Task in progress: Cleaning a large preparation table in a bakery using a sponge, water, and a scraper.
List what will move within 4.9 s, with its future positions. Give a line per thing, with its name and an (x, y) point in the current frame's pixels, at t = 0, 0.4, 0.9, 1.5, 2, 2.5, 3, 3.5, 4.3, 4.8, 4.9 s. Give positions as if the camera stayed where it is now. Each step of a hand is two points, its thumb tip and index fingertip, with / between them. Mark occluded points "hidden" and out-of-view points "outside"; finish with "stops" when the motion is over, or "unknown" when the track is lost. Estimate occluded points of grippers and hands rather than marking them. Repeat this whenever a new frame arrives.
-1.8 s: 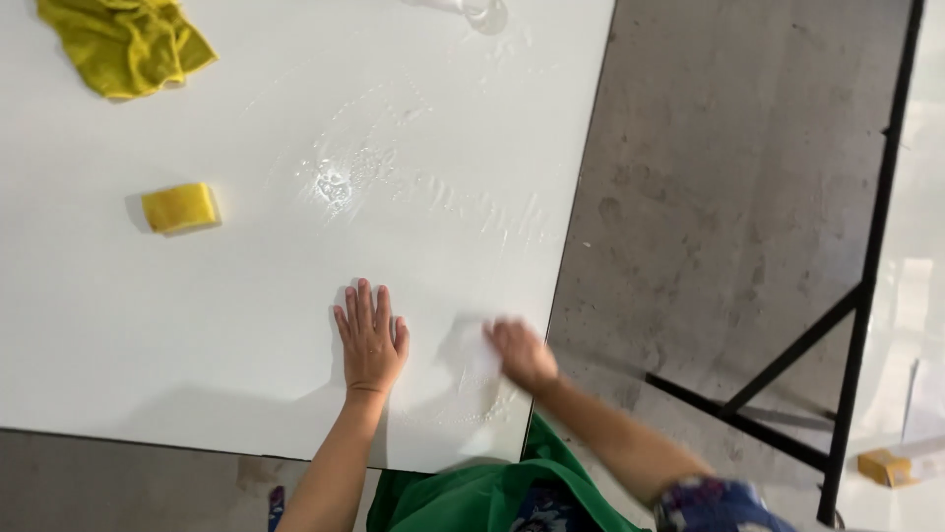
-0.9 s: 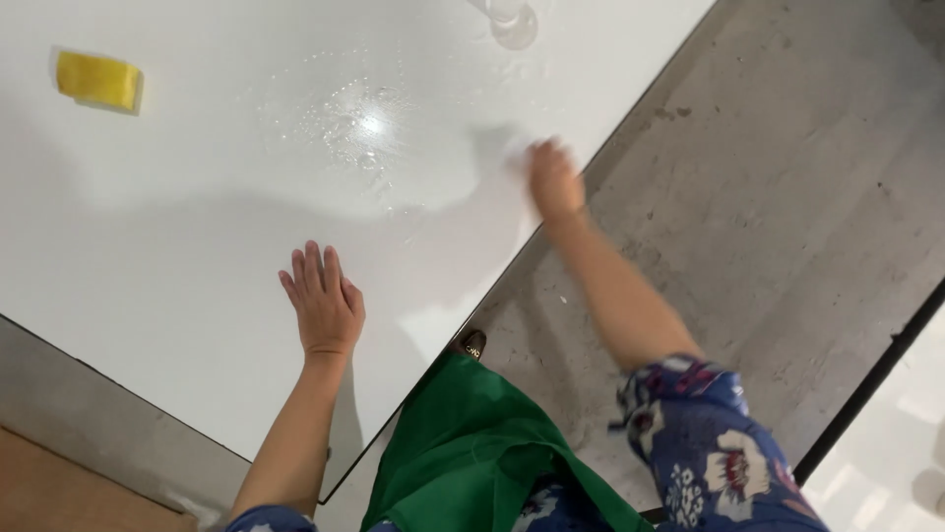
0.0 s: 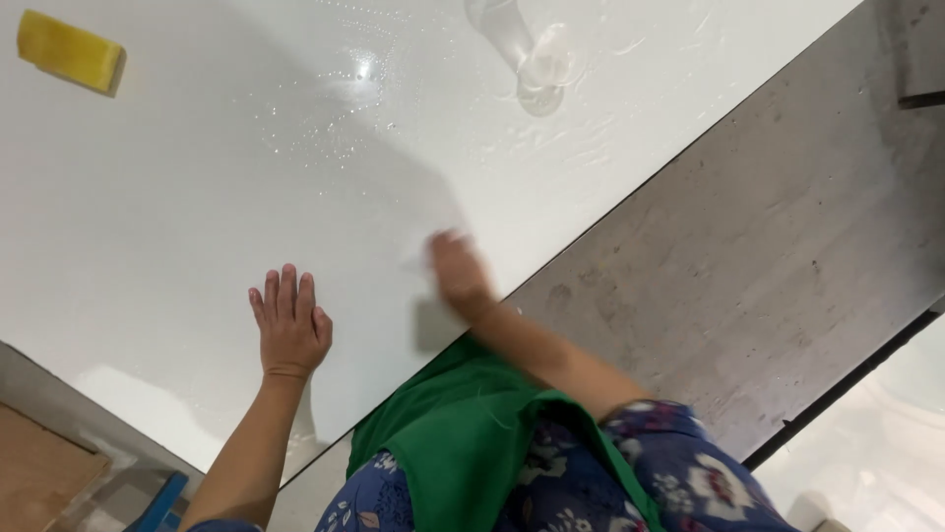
white plastic scraper: (434, 257) (568, 144) (563, 170) (542, 159) (492, 126) (555, 84) (446, 147) (580, 15) (442, 60) (377, 106) (312, 178)
clear plastic cup: (545, 69) (545, 69) (545, 69) (505, 84) (352, 249) (295, 326) (264, 334) (250, 335) stops
left hand: (319, 308)/(310, 274) (317, 309)/(308, 276) (553, 103)/(525, 12) (537, 95)/(505, 39) (380, 248)/(314, 224) (316, 321)/(257, 321) (288, 329)/(229, 328) (285, 290)/(229, 299) (338, 242)/(301, 232) stops
right hand: (437, 260)/(434, 240) (573, 145)/(577, 125) (577, 166)/(575, 151) (553, 161)/(544, 140) (489, 135)/(497, 115) (563, 94)/(563, 98) (445, 148)/(457, 127) (583, 29)/(577, 20) (455, 69)/(453, 67) (376, 112)/(383, 103) (299, 169)/(315, 150)

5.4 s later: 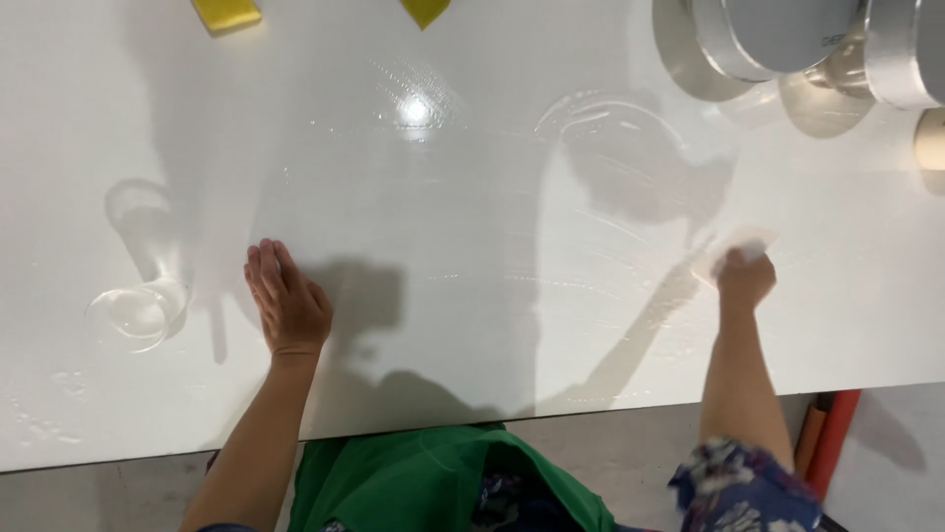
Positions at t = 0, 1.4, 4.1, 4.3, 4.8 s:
white plastic scraper: (734, 256) (460, 146) (623, 347) (693, 331) (600, 281)
left hand: (300, 274)/(278, 239) (308, 268)/(290, 229) (631, 311)/(640, 280) (627, 311)/(639, 280) (622, 308)/(632, 280)
right hand: (721, 241)/(735, 249) (464, 148)/(465, 158) (628, 353)/(632, 336) (698, 333)/(711, 321) (607, 304)/(609, 291)

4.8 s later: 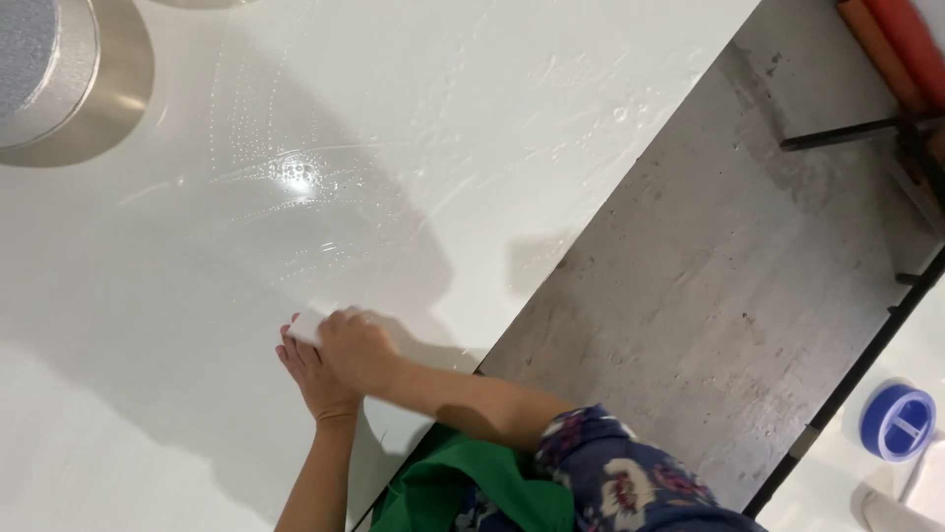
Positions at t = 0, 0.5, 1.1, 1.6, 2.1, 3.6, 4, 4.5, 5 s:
white plastic scraper: (314, 328) (510, 242) (595, 165) (440, 203) (382, 209) (675, 87) (465, 187) (451, 202) (404, 118)
left hand: (338, 342)/(309, 318) (337, 345)/(307, 316) (333, 346)/(305, 318) (332, 345)/(296, 320) (328, 345)/(293, 321) (343, 270)/(297, 251) stops
right hand: (347, 333)/(343, 317) (515, 234)/(516, 221) (614, 202)/(595, 174) (453, 210)/(455, 207) (365, 227)/(403, 195) (664, 90)/(682, 91) (467, 164)/(465, 165) (458, 200)/(449, 192) (416, 119)/(404, 99)

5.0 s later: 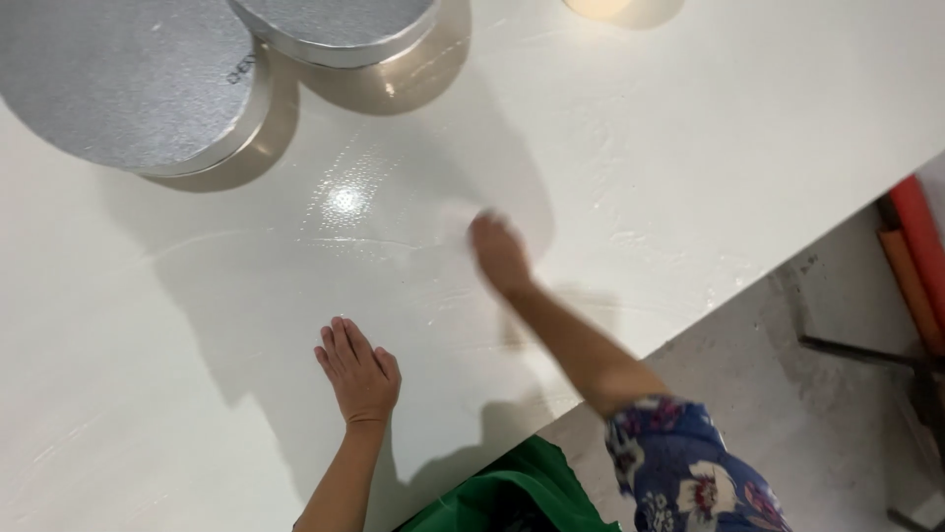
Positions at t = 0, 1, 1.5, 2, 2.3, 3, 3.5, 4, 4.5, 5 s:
white plastic scraper: (478, 233) (322, 247) (774, 293) (494, 282) (789, 315) (577, 191) (611, 236) (595, 245) (556, 215) (493, 165)
left hand: (379, 353)/(350, 322) (377, 353)/(348, 323) (375, 354)/(345, 323) (381, 350)/(350, 319) (386, 348)/(360, 318) (514, 289)/(497, 253) stops
right hand: (488, 238)/(485, 219) (327, 251)/(331, 244) (761, 298)/(765, 304) (498, 284)/(503, 298) (765, 315)/(781, 329) (577, 194)/(583, 200) (623, 238)/(621, 237) (617, 222)/(615, 214) (572, 212)/(564, 197) (513, 170)/(510, 152)

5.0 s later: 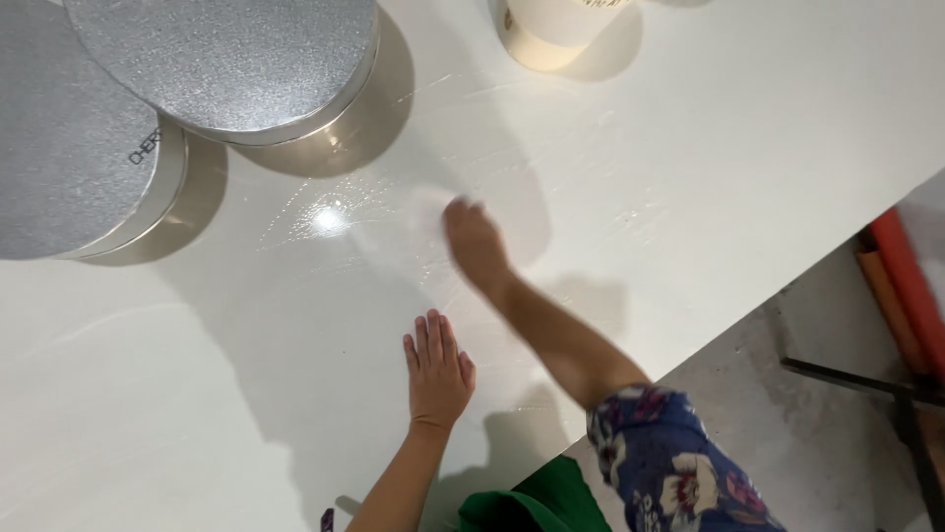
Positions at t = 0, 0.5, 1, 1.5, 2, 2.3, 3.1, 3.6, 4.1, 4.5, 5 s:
white plastic scraper: (449, 219) (372, 218) (786, 335) (446, 186) (822, 332) (657, 227) (846, 266) (558, 116) (866, 274) (667, 183) (605, 186)
left hand: (461, 356)/(443, 319) (460, 360)/(440, 324) (461, 360)/(439, 322) (461, 358)/(442, 319) (462, 352)/(446, 314) (529, 301)/(517, 263) (538, 297)/(526, 259) stops
right hand: (470, 224)/(467, 205) (381, 215)/(395, 228) (780, 315)/(798, 344) (455, 189)/(472, 178) (805, 322)/(822, 329) (646, 217)/(660, 220) (829, 262)/(839, 273) (558, 123)/(568, 130) (865, 286)/(865, 295) (682, 187)/(680, 163) (623, 183)/(618, 160)

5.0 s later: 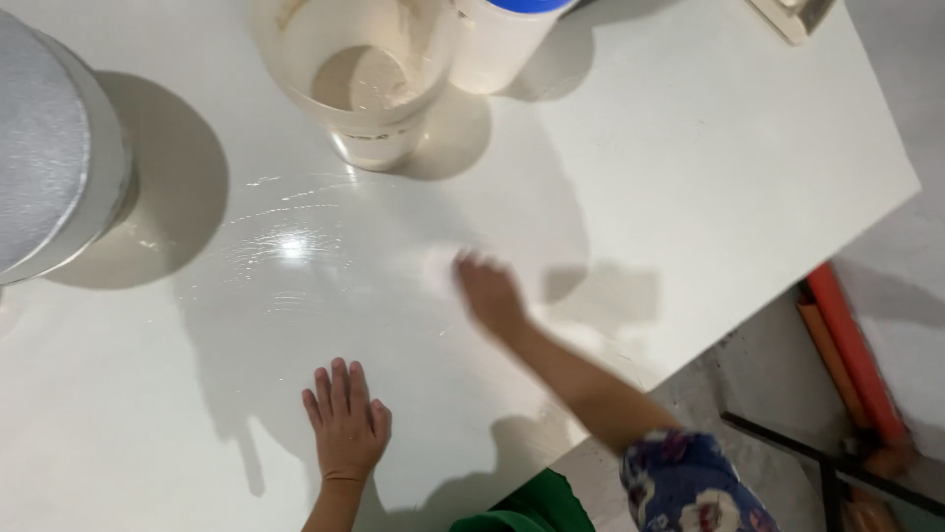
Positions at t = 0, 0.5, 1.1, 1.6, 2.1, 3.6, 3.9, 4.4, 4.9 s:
white plastic scraper: (458, 275) (376, 283) (814, 313) (539, 212) (749, 265) (718, 178) (650, 169) (693, 122) (621, 97)
left hand: (371, 400)/(349, 361) (368, 403)/(347, 364) (398, 370)/(375, 339) (534, 287)/(524, 246) (540, 282)/(530, 244) (541, 281)/(527, 241) stops
right hand: (477, 272)/(471, 248) (374, 286)/(373, 266) (795, 320)/(804, 321) (538, 209)/(548, 206) (757, 271)/(764, 270) (717, 188)/(717, 166) (649, 174)/(645, 155) (685, 132)/(682, 116) (625, 101)/(622, 89)

